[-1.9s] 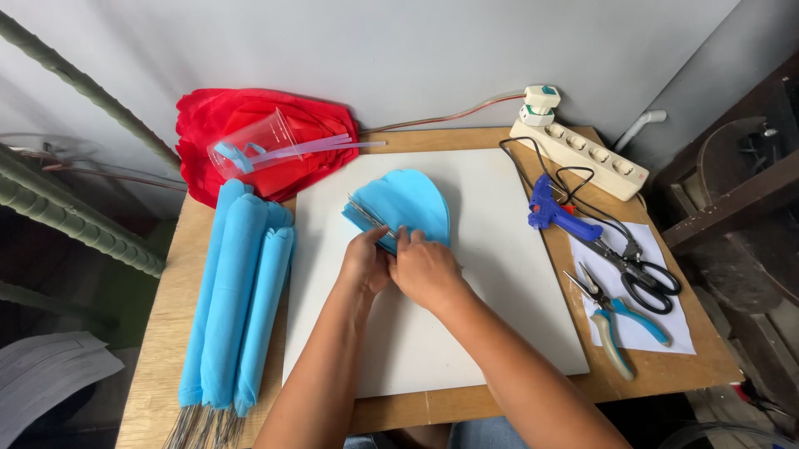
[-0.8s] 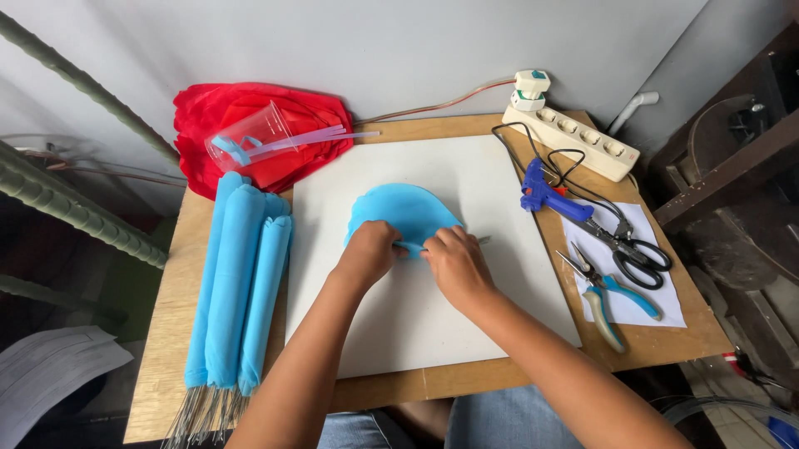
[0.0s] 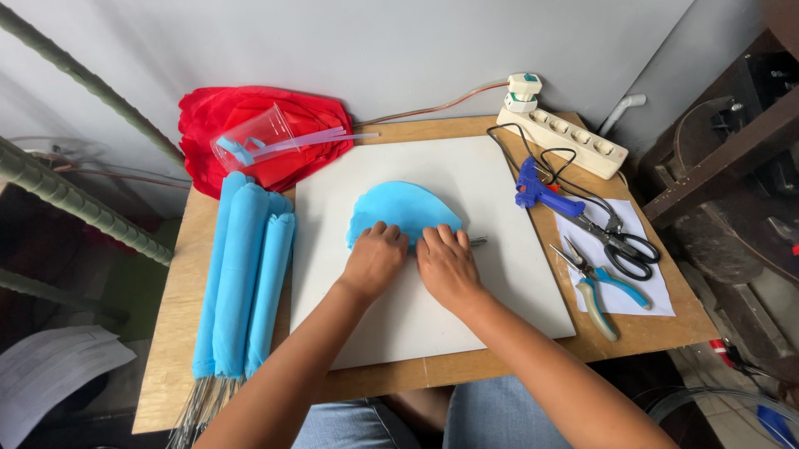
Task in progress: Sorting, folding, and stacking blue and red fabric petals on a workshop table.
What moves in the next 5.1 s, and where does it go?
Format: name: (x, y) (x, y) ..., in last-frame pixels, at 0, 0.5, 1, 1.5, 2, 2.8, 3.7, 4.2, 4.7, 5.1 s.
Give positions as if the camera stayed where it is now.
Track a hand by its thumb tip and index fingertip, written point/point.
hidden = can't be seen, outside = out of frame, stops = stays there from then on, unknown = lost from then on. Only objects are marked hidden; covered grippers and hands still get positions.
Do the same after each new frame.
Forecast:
small roll of blue wired petals: (406, 218) (408, 214) (403, 208) (412, 201) (410, 193) (384, 288) (368, 303) (243, 344) (194, 436) (226, 427)
left hand: (399, 249)/(398, 249) (399, 226)/(390, 225) (399, 229)/(399, 227) (400, 198)/(400, 192) (399, 204)/(396, 187) (401, 303)/(399, 294) (377, 340)/(377, 348) (269, 384)/(274, 401) (212, 444)/outside (242, 431)/(205, 442)
right hand: (421, 250)/(427, 259) (421, 233)/(428, 231) (424, 224)/(427, 218) (428, 212)/(432, 213) (428, 206)/(433, 212) (412, 320)/(420, 307) (397, 375)/(401, 374) outside/(383, 354) (391, 399)/(396, 330) (395, 377)/(401, 321)

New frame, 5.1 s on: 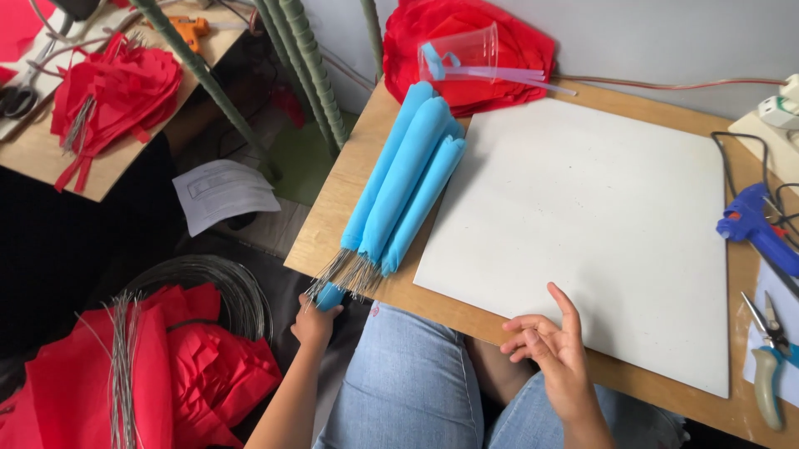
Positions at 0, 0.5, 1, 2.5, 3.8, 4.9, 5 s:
small roll of blue wired petals: (328, 297) (327, 300) (331, 294) (344, 304) (331, 314) stops
bundle of long blue petal rolls: (402, 180) (402, 180) (402, 180) (402, 180) (402, 180) (416, 177) (421, 178)
left hand: (339, 307)/(310, 300) (331, 304)/(307, 301) (337, 302)/(324, 300) (360, 311)/(332, 283) (385, 184)/(366, 149) (412, 219)/(389, 197) (415, 223)/(395, 200)
right hand: (530, 331)/(549, 284) (532, 332)/(551, 286) (531, 331)/(548, 287) (537, 344)/(548, 301) (486, 316)/(487, 287) (405, 228)/(431, 205) (413, 233)/(441, 209)

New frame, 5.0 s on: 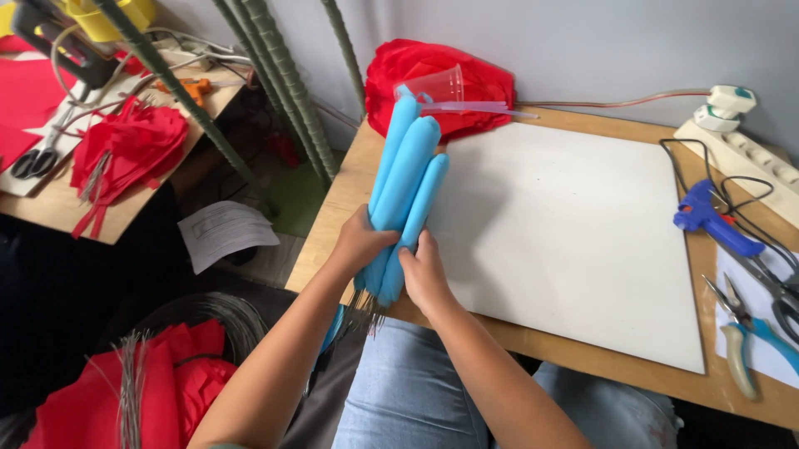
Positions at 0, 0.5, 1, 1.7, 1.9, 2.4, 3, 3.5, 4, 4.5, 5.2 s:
small roll of blue wired petals: (332, 329) (332, 329) (332, 329) hidden hidden hidden hidden hidden hidden (345, 319) (346, 324)
bundle of long blue petal rolls: (402, 197) (438, 207) (317, 209) (323, 330) (322, 332) (329, 324) (328, 328) (343, 321) stops
left hand: (399, 236)/(381, 218) (444, 260)/(409, 221) (310, 285)/(290, 262) (324, 347)/(305, 322) (322, 346)/(295, 327) (319, 325)/(298, 309) (305, 325)/(287, 309) (352, 319)/(304, 307) (341, 324)/(310, 300) (347, 337)/(344, 327) (344, 343)/(336, 337)
right hand: (398, 245)/(423, 223) (443, 275)/(448, 255) (399, 305)/(407, 259) (501, 314)/(489, 290) (498, 311)/(485, 288) (502, 308)/(492, 285) (497, 313)/(489, 286) (514, 309)/(505, 285) (529, 307)/(522, 282) stops

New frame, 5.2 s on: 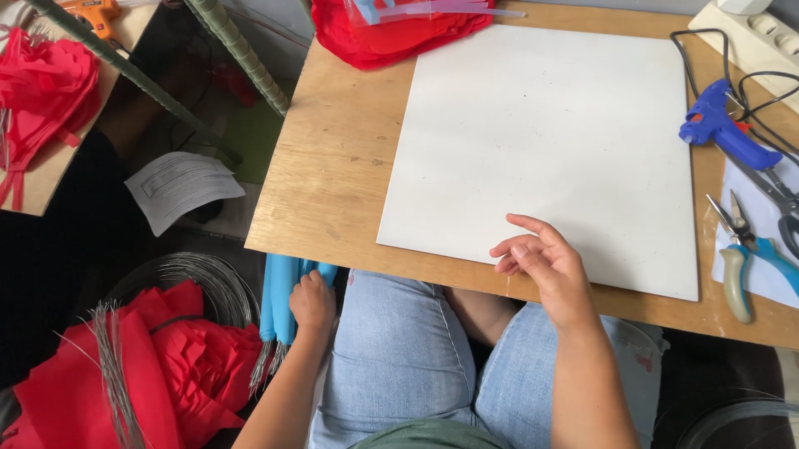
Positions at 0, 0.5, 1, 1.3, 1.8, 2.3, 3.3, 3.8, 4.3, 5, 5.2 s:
small roll of blue wired petals: (325, 273) (322, 273) (323, 276) (320, 273) (313, 303) stops
clear plastic cup with glue sticks: (390, 9) (390, 9) (390, 9) (390, 9) (390, 9) (390, 9) (390, 9) outside outside outside outside
stack of red fabric petals: (398, 26) (398, 26) (398, 26) (398, 26) (398, 26) (398, 26) (398, 26) outside outside (456, 128) (452, 132)
left hand: (328, 290)/(318, 287) (328, 290)/(311, 277) (329, 290)/(306, 275) (335, 301)/(332, 269) (306, 271)/(268, 248) (304, 265)/(277, 242) (374, 81)/(374, 48) (388, 43)/(397, 12) (392, 14)/outside (418, 143)/(436, 135) (416, 137)/(433, 131)
right hand: (517, 249)/(509, 219) (516, 248)/(508, 219) (518, 247)/(510, 218) (518, 246)/(511, 218) (518, 245)/(512, 218) (516, 237)/(509, 213) (414, 17)/outside outside outside outside outside

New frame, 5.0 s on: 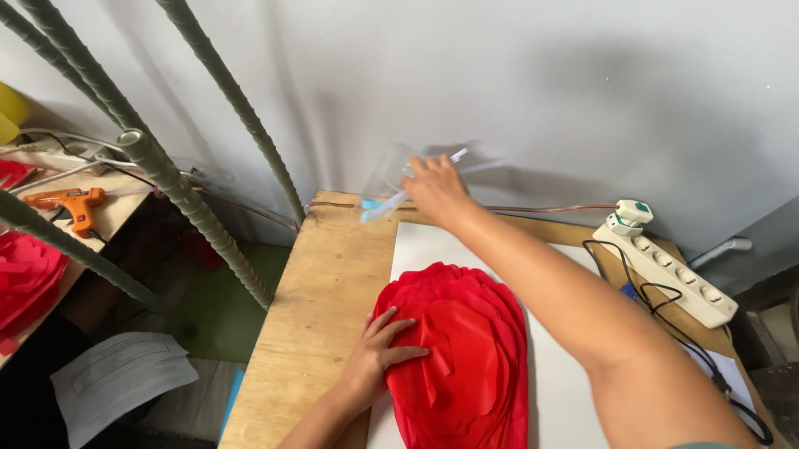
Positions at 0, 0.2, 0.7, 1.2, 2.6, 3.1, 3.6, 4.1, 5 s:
clear plastic cup with glue sticks: (392, 185) (361, 193) (378, 200) (385, 218) stops
single red fabric petal: (449, 353) (449, 353) (449, 353) (449, 353) (462, 333) (448, 342) (445, 351) (437, 357) (434, 356)
left hand: (412, 359)/(428, 353) (410, 355)/(426, 349) (391, 342)/(401, 307) (397, 413)/(390, 367) (411, 311)/(416, 296) (409, 329)/(406, 307) (414, 337)/(412, 318) (401, 352)/(387, 328) (448, 413)/(447, 370)
right hand: (420, 190)/(413, 190) (387, 199)/(387, 200) (421, 227)/(422, 193) (548, 406)/(550, 372) (517, 310)/(521, 309) (447, 406)/(452, 386) (480, 348)/(487, 304) (473, 363)/(479, 327) (489, 344)/(484, 332)

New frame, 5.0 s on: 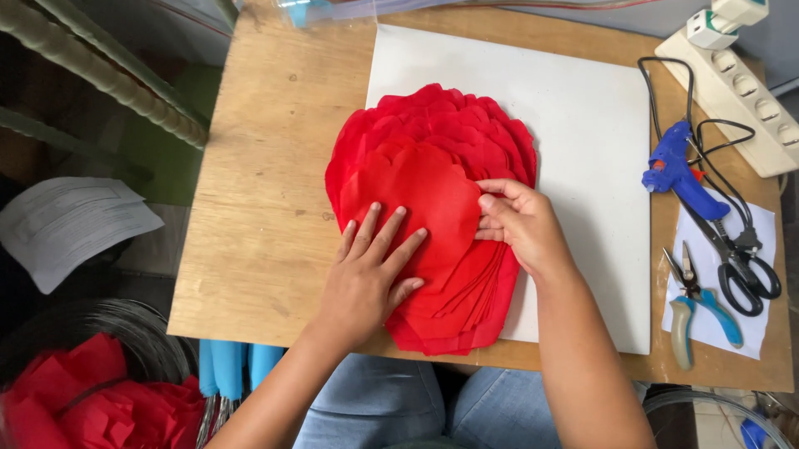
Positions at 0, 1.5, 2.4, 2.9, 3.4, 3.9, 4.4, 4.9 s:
left hand: (422, 277)/(425, 230) (428, 277)/(423, 221) (355, 265)/(348, 254) (360, 265)/(348, 250) (354, 240)/(352, 238) (361, 250)/(357, 244) (362, 268)/(359, 260) (377, 283)/(375, 275)
right hand: (483, 199)/(478, 184) (436, 226)/(441, 221) (405, 276)/(417, 270) (413, 259)/(421, 263) (415, 255)/(424, 261) (413, 260)/(422, 263) (402, 281)/(416, 276) (403, 281)/(415, 279)

